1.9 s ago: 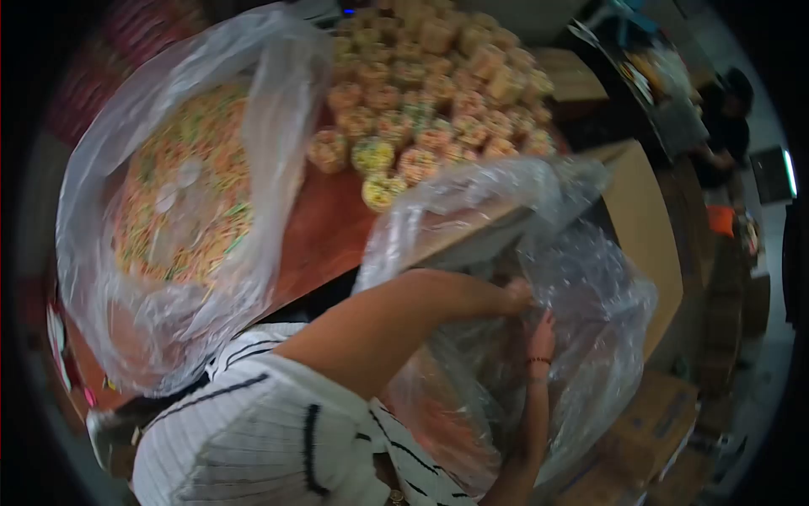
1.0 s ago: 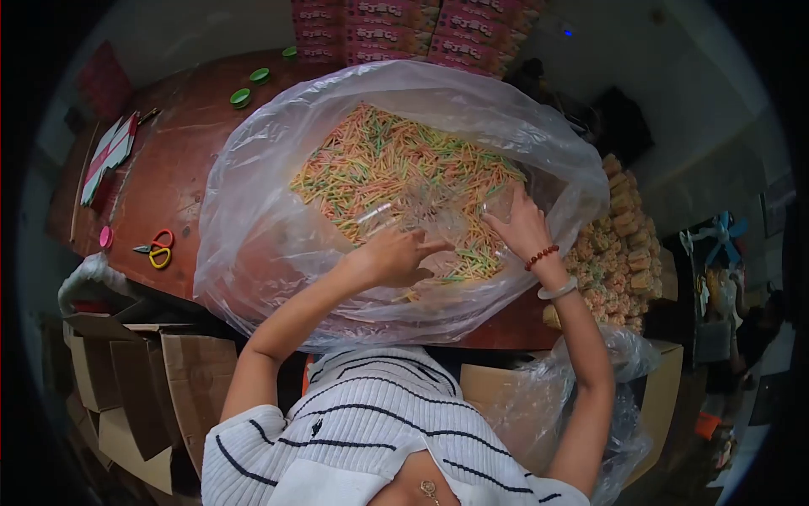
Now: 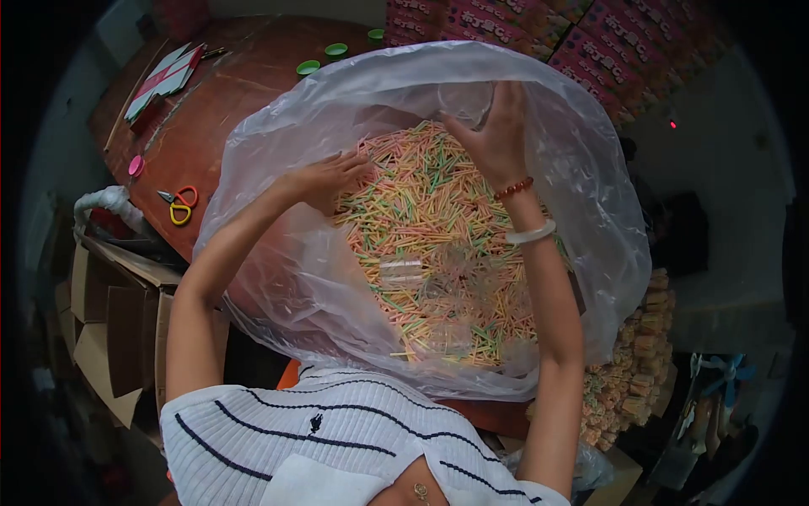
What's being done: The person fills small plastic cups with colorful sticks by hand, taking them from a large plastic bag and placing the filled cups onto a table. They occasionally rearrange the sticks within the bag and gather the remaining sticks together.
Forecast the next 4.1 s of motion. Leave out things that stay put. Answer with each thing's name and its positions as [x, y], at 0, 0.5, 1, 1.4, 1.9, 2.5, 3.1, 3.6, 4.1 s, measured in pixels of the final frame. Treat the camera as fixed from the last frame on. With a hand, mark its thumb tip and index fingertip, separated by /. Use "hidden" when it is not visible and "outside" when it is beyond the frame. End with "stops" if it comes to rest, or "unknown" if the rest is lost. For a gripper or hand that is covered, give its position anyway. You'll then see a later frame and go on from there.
large clear plastic bag of colorful sticks: [423, 221] [421, 239] stops
small clear plastic cup: [465, 104] [456, 226] [427, 220] [423, 219] [458, 223] [420, 230] [415, 223] [438, 224] [436, 236]
bunch of colorful sticks: hidden [402, 166] [409, 180] [423, 210] [456, 214] [421, 227] [416, 220] [439, 221] [437, 234]
left hand: [331, 210]/[370, 165] [386, 187]/[389, 166] [435, 180]/[431, 179] [430, 182]/[430, 175] [393, 225]/[440, 189] [377, 174]/[385, 164] [427, 205]/[429, 183] [399, 195]/[408, 177] [421, 240]/[438, 207]
right hand: [442, 114]/[486, 73] [439, 240]/[462, 210] [404, 236]/[432, 201] [398, 224]/[424, 193] [438, 228]/[451, 206] [396, 242]/[428, 210] [386, 233]/[426, 208] [409, 232]/[433, 210] [412, 240]/[446, 220]

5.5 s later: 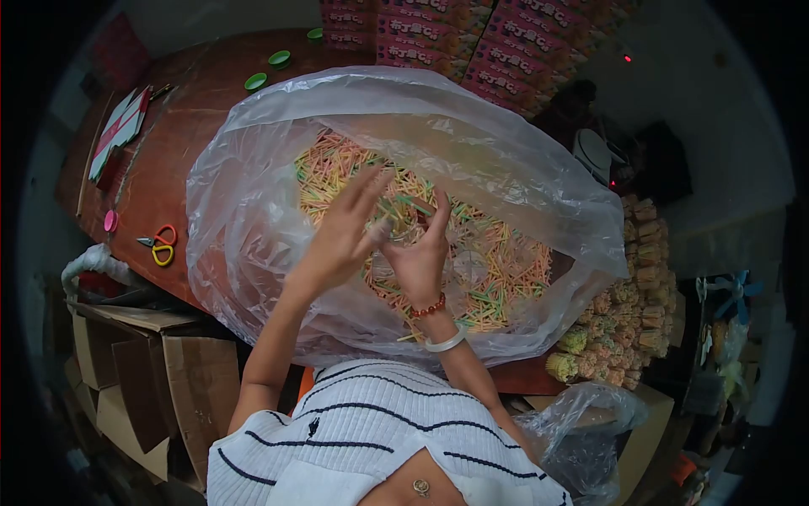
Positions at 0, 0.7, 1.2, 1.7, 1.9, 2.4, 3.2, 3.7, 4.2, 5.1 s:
large clear plastic bag of colorful sticks: [402, 220] [402, 220] [402, 220] [402, 220] [402, 220] [402, 220] [402, 220] [402, 220] [406, 190] [409, 194]
small clear plastic cup: [406, 221] [412, 214] [431, 228] [435, 244] [429, 246] [603, 326] hidden hidden hidden hidden
small clear plastic cup: hidden hidden hidden hidden hidden [453, 225] [453, 225] [423, 200] [453, 47] [461, 140]
bunch of colorful sticks: [406, 219] [412, 213] [431, 228] [435, 244] [429, 246] [602, 324] hidden hidden hidden hidden
left hand: [385, 219]/[389, 173] [370, 210]/[380, 187] [395, 223]/[407, 204] [407, 248]/[428, 239] [393, 225]/[416, 180] [492, 321]/[510, 253] [451, 258]/[459, 211] [415, 229]/[410, 177] [321, 180]/[338, 147] [405, 141]/[417, 103]
right hand: [375, 231]/[436, 185] [389, 225]/[439, 194] [407, 237]/[476, 204] [409, 254]/[484, 220] [404, 259]/[463, 214] [581, 335]/[623, 305] [606, 297]/[613, 283] [452, 194]/[422, 187] [467, 17]/[477, 16] [451, 139]/[464, 120]

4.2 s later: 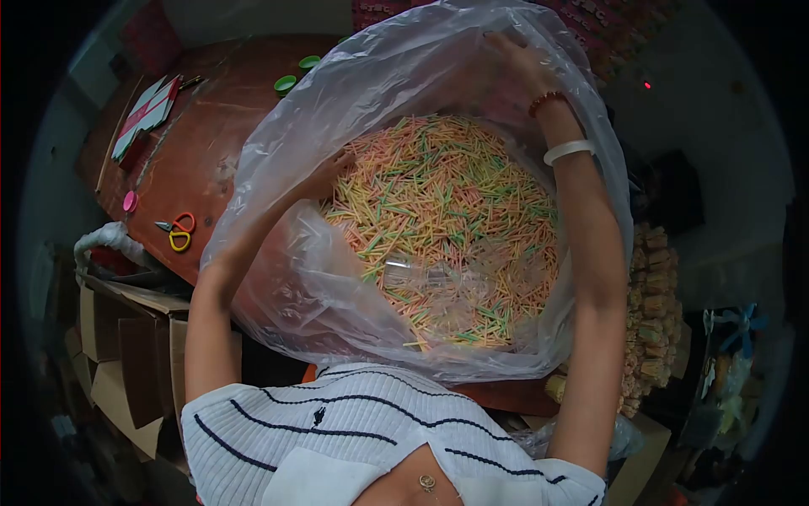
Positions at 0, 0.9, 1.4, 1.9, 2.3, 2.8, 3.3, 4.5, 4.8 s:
small clear plastic cup: [478, 66] [480, 158] [450, 219] [441, 209] [486, 201] [484, 227] [445, 220] [475, 205] [470, 207]
bunch of colorful sticks: hidden hidden [430, 170] [443, 190] [495, 191] [492, 224] [450, 218] [487, 203] [483, 206]
left hand: [342, 186]/[360, 155] [426, 155]/[440, 119] [434, 162]/[433, 154] [459, 186]/[460, 168] [421, 225]/[432, 161] [422, 202]/[437, 169] [437, 157]/[453, 154] [413, 223]/[427, 196] [420, 177]/[421, 184]
right hand: [492, 38]/[502, 37] [469, 157]/[483, 139] [431, 230]/[459, 200] [419, 221]/[454, 191] [470, 205]/[492, 187] [472, 220]/[483, 204] [435, 232]/[461, 200] [470, 219]/[485, 187] [455, 221]/[477, 193]

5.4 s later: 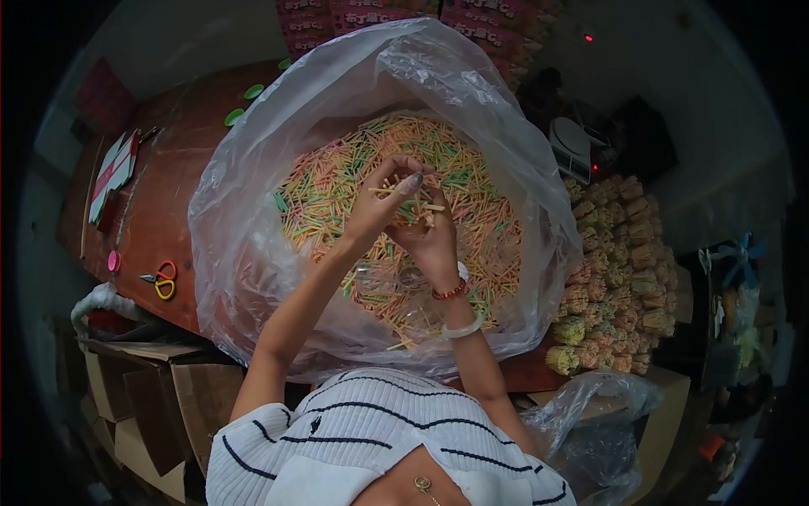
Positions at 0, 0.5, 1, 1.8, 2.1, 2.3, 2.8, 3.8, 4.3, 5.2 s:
small clear plastic cup: [412, 210] [409, 182] [398, 206] [415, 230] [423, 220] [423, 225] [454, 247] [642, 313] [648, 283] hidden
small clear plastic cup: hidden hidden hidden hidden hidden hidden hidden [503, 259] [503, 259] [459, 227]
bunch of colorful sticks: [412, 206] [409, 182] [397, 203] [415, 215] [423, 220] [431, 226] [456, 246] [644, 311] hidden hidden
left hand: [418, 176]/[420, 166] [362, 165]/[388, 144] [383, 187]/[386, 154] [426, 225]/[432, 208] [381, 180]/[386, 160] [423, 225]/[432, 180] [411, 247]/[437, 230] [425, 237]/[439, 211] [391, 164]/[395, 146] [450, 238]/[448, 196]
right hand: [384, 225]/[411, 190] [385, 196]/[417, 157] [377, 223]/[399, 183] [397, 236]/[452, 180] [398, 230]/[457, 180] [398, 227]/[454, 182] [424, 257]/[493, 214] [639, 302]/[660, 305] [652, 298]/[665, 297] [474, 230]/[470, 216]

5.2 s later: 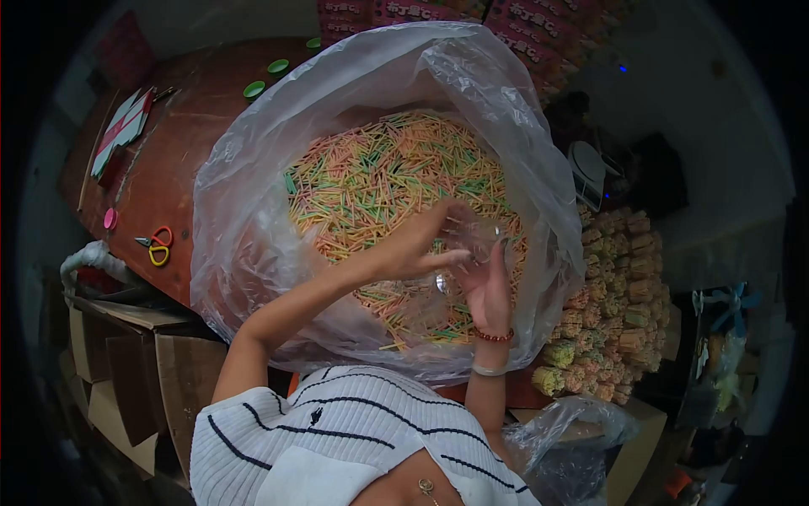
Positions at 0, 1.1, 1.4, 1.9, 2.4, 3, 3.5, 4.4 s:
small clear plastic cup: [471, 238] [469, 235] [445, 214] [447, 227] [485, 233] [452, 225] [451, 225] [465, 223]
bunch of colorful sticks: hidden [422, 153] [431, 162] [441, 206] [486, 223] [453, 220] [448, 217] [465, 220]
left hand: [463, 249]/[467, 206] [423, 170]/[423, 145] [446, 170]/[447, 164] [466, 202]/[465, 187] [408, 230]/[449, 207] [418, 185]/[423, 174] [468, 208]/[463, 188] [461, 229]/[471, 194]
right hand: [486, 243]/[483, 228] [457, 238]/[473, 213] [423, 228]/[454, 196] [414, 227]/[441, 194] [456, 234]/[472, 209] [441, 232]/[455, 204] [420, 230]/[450, 196] [437, 231]/[462, 202]

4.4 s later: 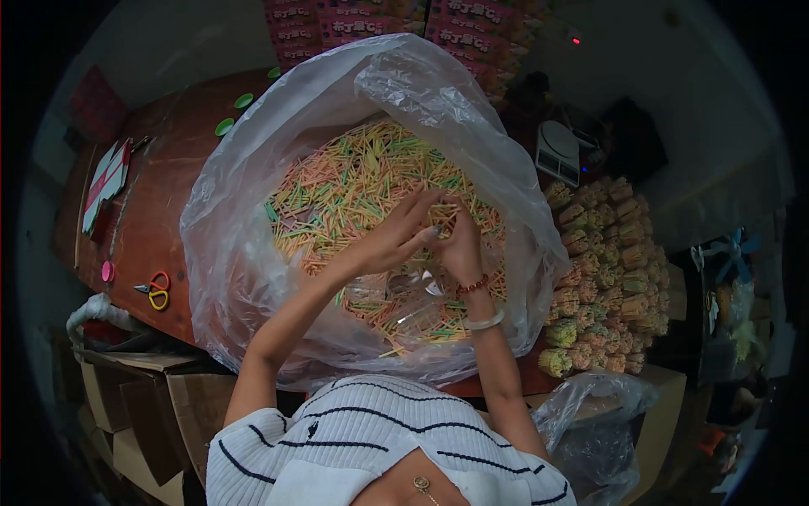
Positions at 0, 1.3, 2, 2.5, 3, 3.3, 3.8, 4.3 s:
small clear plastic cup: [440, 221] [441, 237] [451, 246] [540, 311] [645, 348] [647, 346] stops
bunch of colorful sticks: [440, 219] [441, 235] [451, 245] [537, 308] [647, 347] stops
left hand: [433, 228]/[439, 192] [424, 237]/[433, 223] [437, 261]/[448, 243] [375, 203]/[382, 187] [379, 215]/[386, 199] [395, 255]/[411, 230] [409, 271]/[427, 251] [400, 267]/[415, 249]
right hand: [414, 234]/[433, 201] [422, 246]/[450, 217] [435, 254]/[463, 226] [525, 330]/[555, 286] [641, 342]/[650, 348] [647, 337]/[664, 344] [663, 342]/[666, 343] [665, 342]/[668, 343]

